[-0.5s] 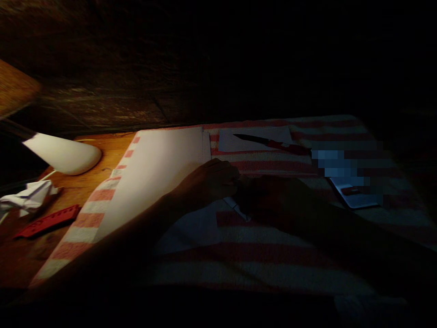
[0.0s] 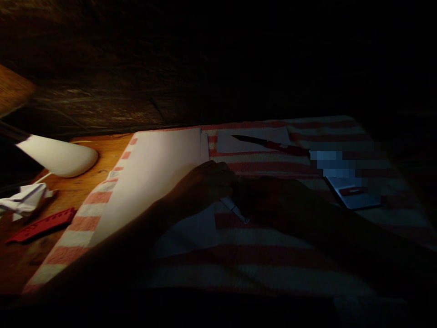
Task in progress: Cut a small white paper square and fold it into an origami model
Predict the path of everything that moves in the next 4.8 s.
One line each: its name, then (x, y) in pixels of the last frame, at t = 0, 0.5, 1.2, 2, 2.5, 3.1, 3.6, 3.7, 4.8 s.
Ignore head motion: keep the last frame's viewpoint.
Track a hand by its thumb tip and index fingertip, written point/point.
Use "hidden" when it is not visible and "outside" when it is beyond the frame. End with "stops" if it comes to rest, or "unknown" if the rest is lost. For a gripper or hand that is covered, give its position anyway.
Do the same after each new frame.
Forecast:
folded white origami paper: (232, 204) (231, 202) (233, 205) (233, 202) (236, 199) (233, 194) (228, 184) (223, 189) (271, 230)
left hand: (234, 187)/(235, 187) (227, 190)/(235, 191) (228, 187)/(228, 193) (230, 189)/(235, 185) (229, 187)/(232, 184) (227, 182)/(240, 164) (219, 161)/(226, 150) (219, 159)/(227, 150) (244, 204)/(246, 189)
right hand: (249, 212)/(239, 212) (250, 215)/(243, 216) (250, 213)/(230, 204) (249, 217)/(241, 215) (244, 225)/(237, 211) (252, 206)/(242, 207) (254, 190)/(251, 184) (256, 197)/(251, 196) (277, 232)/(254, 208)

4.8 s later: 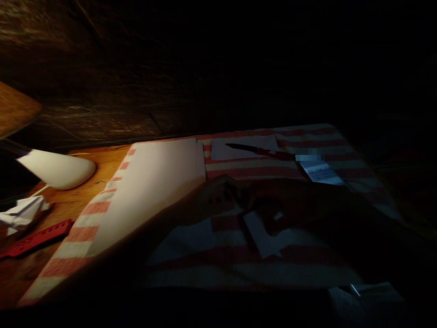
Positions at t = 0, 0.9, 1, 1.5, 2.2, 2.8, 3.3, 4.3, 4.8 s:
folded white origami paper: (262, 230) (240, 178) (237, 184) (233, 182) (234, 188) (235, 202) (235, 204) stops
left hand: (237, 206)/(239, 193) (214, 166)/(227, 167) (217, 172)/(225, 165) (238, 194)/(233, 180) (240, 201)/(235, 197) (241, 207)/(230, 203) (242, 208)/(232, 206) (243, 201)/(234, 199) (244, 199)/(234, 201)
right hand: (268, 231)/(246, 210) (255, 186)/(258, 192) (254, 189)/(257, 200) (253, 183)/(252, 171) (240, 203)/(243, 205) (240, 187)/(241, 179) (240, 187)/(243, 187) (246, 187)/(244, 189) (239, 188)/(243, 190)

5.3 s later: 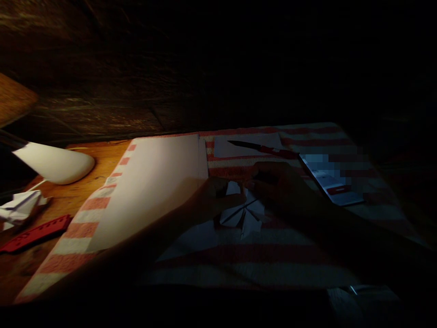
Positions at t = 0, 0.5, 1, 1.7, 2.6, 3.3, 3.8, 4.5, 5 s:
folded white origami paper: (242, 207) (242, 209) (239, 208) (241, 209) (238, 200) (241, 207) (238, 192) (243, 194) (244, 196)
right hand: (245, 184)/(249, 189) (246, 187)/(246, 192) (245, 186)/(248, 189) (240, 197)/(245, 198) (240, 188)/(244, 190) (241, 195)/(256, 196) (238, 187)/(244, 188) (238, 194)/(243, 193) (239, 196)/(238, 193)

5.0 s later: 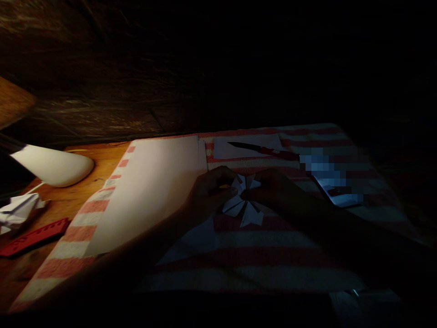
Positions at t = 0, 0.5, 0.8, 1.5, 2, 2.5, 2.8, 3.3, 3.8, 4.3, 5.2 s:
left hand: (240, 191)/(237, 186) (238, 190)/(238, 190) (235, 190)/(240, 190) (233, 193)/(237, 195) (232, 195)/(238, 196) (234, 193)/(240, 196) (236, 187)/(243, 191) (243, 192)/(236, 194) (242, 190)/(234, 190) (241, 189)/(237, 188) (239, 187)/(235, 188)
right hand: (239, 199)/(238, 195) (239, 197)/(245, 195) (239, 195)/(243, 193) (237, 204)/(245, 202) (239, 199)/(247, 201) (235, 201)/(239, 199) (234, 202)/(236, 199) (236, 203)/(239, 201) (237, 203)/(237, 199) (236, 201)/(237, 197) (241, 198)/(239, 196)

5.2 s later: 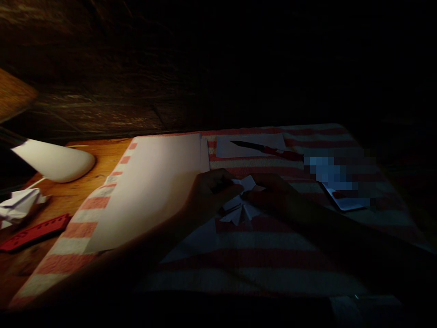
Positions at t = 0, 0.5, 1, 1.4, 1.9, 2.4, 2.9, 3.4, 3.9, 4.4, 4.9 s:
left hand: (242, 187)/(238, 188) (243, 189)/(240, 184) (240, 186)/(240, 185) (242, 192)/(237, 185) (242, 188)/(238, 187) (249, 195)/(241, 197) (244, 190)/(236, 198) (242, 188)/(230, 199) (242, 193)/(227, 202) (247, 191)/(243, 187) (238, 183)/(226, 192)
right hand: (244, 198)/(242, 196) (239, 197)/(240, 196) (238, 200)/(236, 195) (240, 201)/(237, 197) (238, 197)/(239, 196) (240, 200)/(241, 196) (240, 197)/(239, 193) (240, 199)/(243, 195) (242, 205)/(238, 196) (241, 194)/(238, 188) (239, 194)/(245, 195)

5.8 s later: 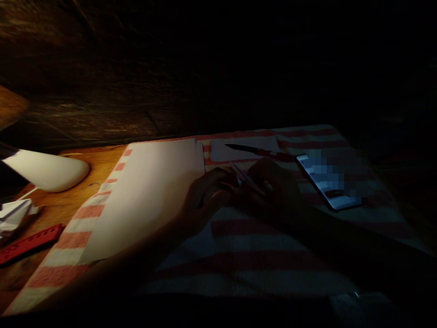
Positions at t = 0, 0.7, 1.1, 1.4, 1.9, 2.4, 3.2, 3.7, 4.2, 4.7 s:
folded white origami paper: (246, 180) (228, 177) (234, 182) (236, 184) (237, 184) (238, 186) (240, 187) (234, 184) stops
left hand: (231, 191)/(235, 186) (226, 179)/(224, 167) (234, 187)/(229, 178) (237, 193)/(228, 183) (235, 191)/(229, 181) (235, 196)/(235, 187) (235, 189)/(231, 182) (229, 183)/(228, 175) (230, 182)/(228, 169) (232, 183)/(224, 177)
right hand: (242, 190)/(248, 185) (249, 195)/(241, 175) (247, 185)/(241, 171) (241, 194)/(245, 165) (240, 193)/(244, 177) (241, 189)/(245, 169) (239, 195)/(233, 177) (246, 205)/(230, 183) (243, 205)/(231, 172) (239, 193)/(233, 178)

